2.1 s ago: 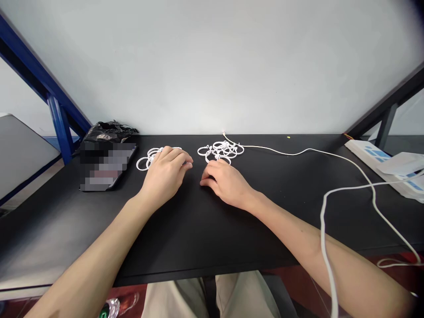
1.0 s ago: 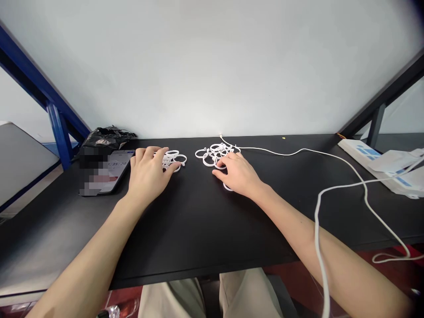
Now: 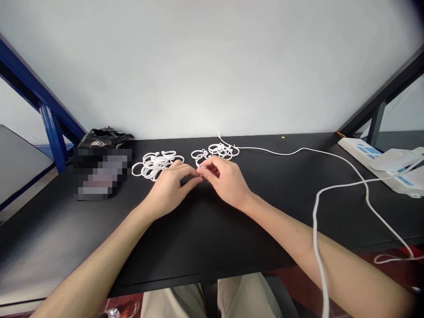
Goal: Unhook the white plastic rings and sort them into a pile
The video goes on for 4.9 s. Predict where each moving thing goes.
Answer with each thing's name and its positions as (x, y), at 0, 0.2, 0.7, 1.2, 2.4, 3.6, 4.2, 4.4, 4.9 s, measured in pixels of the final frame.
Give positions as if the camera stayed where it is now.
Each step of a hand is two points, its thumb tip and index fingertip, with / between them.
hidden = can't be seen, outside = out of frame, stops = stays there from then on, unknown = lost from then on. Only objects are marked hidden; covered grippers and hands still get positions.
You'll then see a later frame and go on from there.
white plastic ring: (201, 171) (203, 175) (174, 164) hidden hidden hidden hidden hidden hidden
white plastic ring: hidden hidden (203, 166) (194, 168) (167, 165) hidden hidden hidden hidden
white plastic ring: hidden hidden hidden hidden (232, 184) (197, 171) (193, 169) (184, 177) (187, 179)
left hand: (201, 178)/(200, 180) (203, 181)/(203, 182) (177, 165)/(176, 161) (187, 166)/(187, 164) (168, 163)/(166, 147) (196, 177)/(196, 164) (188, 167)/(188, 170) stops
right hand: (200, 168)/(200, 170) (202, 165)/(203, 172) (209, 170)/(207, 171) (200, 173)/(196, 173) (222, 177)/(230, 176) (203, 167)/(195, 166) (198, 177)/(195, 179) (194, 181)/(191, 174) (197, 175)/(187, 168)

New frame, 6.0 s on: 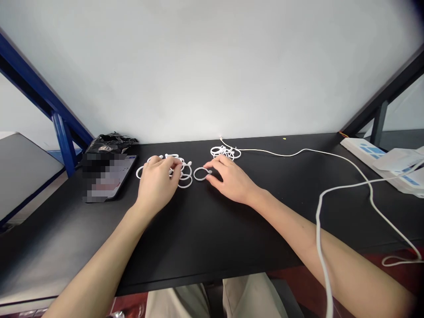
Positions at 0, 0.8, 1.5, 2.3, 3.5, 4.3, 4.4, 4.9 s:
white plastic ring: (201, 174) (195, 177) (196, 178) (185, 175) hidden hidden hidden hidden
white plastic ring: hidden hidden hidden (212, 158) (195, 176) stops
left hand: (181, 167)/(183, 169) (199, 185)/(200, 169) (200, 186)/(199, 172) (192, 170)/(189, 162) (196, 174)/(200, 172) (193, 173)/(195, 172) (191, 172)/(192, 173) (194, 180)/(195, 182)
right hand: (208, 176)/(203, 169) (203, 177)/(202, 177) (204, 174)/(201, 177) (218, 163)/(214, 165) (204, 172)/(197, 174) (219, 163)/(215, 162) (223, 163)/(221, 161) (220, 167)/(221, 167)

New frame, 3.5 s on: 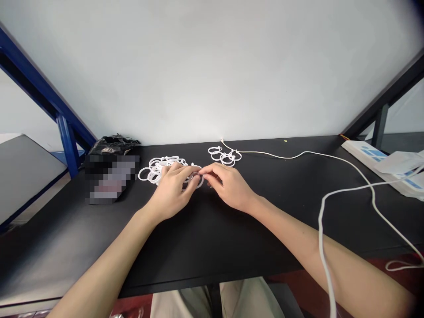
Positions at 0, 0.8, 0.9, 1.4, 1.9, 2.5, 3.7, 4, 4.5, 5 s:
white plastic ring: (227, 160) (226, 164) (227, 160) (224, 163) (205, 168) (195, 181) hidden hidden hidden hidden
white plastic ring: hidden hidden hidden hidden hidden (224, 162) (205, 166) (197, 177) (196, 183) (198, 181)
left hand: (198, 176)/(202, 174) (195, 175)/(197, 174) (193, 174)/(194, 175) (196, 182)/(197, 184) (194, 169)/(195, 173) (191, 172)/(195, 177) (194, 171)/(194, 169) (192, 171)/(194, 172) (196, 175)/(199, 176) (206, 188)/(205, 176)
right hand: (206, 175)/(200, 176) (221, 165)/(217, 165) (225, 166)/(223, 163) (221, 169)/(223, 170) (205, 177)/(204, 178) (204, 179)/(195, 175) (208, 175)/(207, 177) (203, 180)/(201, 171) (201, 180)/(201, 178) (204, 176)/(205, 180)

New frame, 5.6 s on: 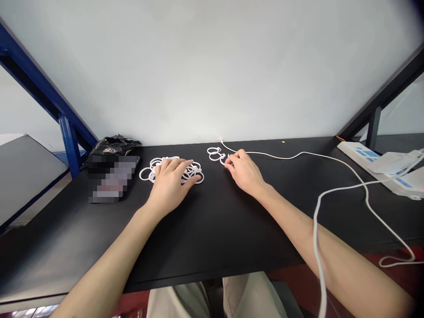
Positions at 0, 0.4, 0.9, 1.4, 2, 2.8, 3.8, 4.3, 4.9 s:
white plastic ring: (226, 160) (203, 170) (200, 182) (200, 179) (193, 177) hidden hidden hidden hidden
white plastic ring: (215, 156) (215, 156) (215, 156) (215, 156) (215, 156) (213, 165) (197, 175) (197, 177) (195, 175)
left hand: (197, 175)/(193, 163) (195, 169)/(195, 178) (195, 174)/(192, 186) (204, 185)/(207, 174) (197, 178)/(197, 164) (196, 178)/(197, 168) (201, 182)/(200, 169) (202, 184)/(200, 172) (200, 180)/(197, 168)
right hand: (226, 164)/(226, 166) (203, 178)/(200, 170) (200, 180)/(198, 175) (204, 178)/(206, 181) (215, 168)/(215, 157) (219, 167)/(217, 167) (206, 175)/(200, 174) (206, 174)/(201, 176) (217, 160)/(213, 150)

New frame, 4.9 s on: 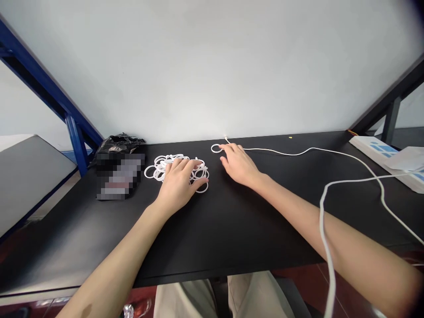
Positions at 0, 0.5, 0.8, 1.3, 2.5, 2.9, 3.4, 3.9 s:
white plastic ring: (217, 148) (210, 161) (203, 172) (205, 176) (202, 171) hidden hidden hidden
left hand: (204, 178)/(201, 166) (202, 176)/(201, 158) (205, 179)/(206, 163) (209, 184)/(208, 168) (200, 173)/(197, 157) (192, 172)/(192, 160) (192, 170)/(192, 172) (200, 172)/(202, 173)
right hand: (221, 158)/(217, 148) (218, 162)/(214, 159) (213, 174)/(206, 172) (214, 174)/(212, 178) (212, 174)/(211, 165) (216, 173)/(214, 178) (213, 175)/(212, 180) (215, 172)/(208, 170)

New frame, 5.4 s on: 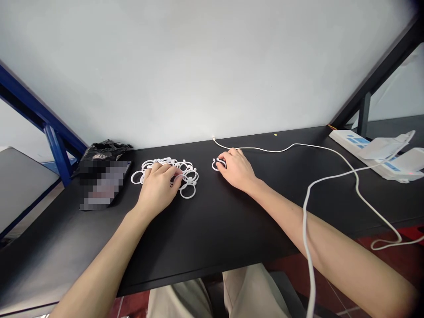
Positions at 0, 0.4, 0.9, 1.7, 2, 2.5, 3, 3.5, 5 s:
white plastic ring: hidden (190, 177) (191, 176) (215, 164) stops
white plastic ring: hidden hidden hidden hidden (196, 173) (192, 177) (191, 177) (213, 163) (220, 160)
left hand: (181, 175)/(180, 177) (186, 175)/(182, 183) (188, 172)/(185, 170) (188, 176)/(187, 178) (196, 181)/(197, 183) (188, 174)/(189, 169) (189, 173)/(186, 167) (185, 173)/(185, 172) (188, 169)/(185, 163)
right hand: (217, 162)/(218, 161) (194, 178)/(203, 186) (197, 178)/(208, 186) (215, 158)/(218, 159) (201, 170)/(207, 178) (197, 186)/(208, 191) (197, 180)/(208, 189) (215, 162)/(218, 173) (197, 176)/(207, 183)

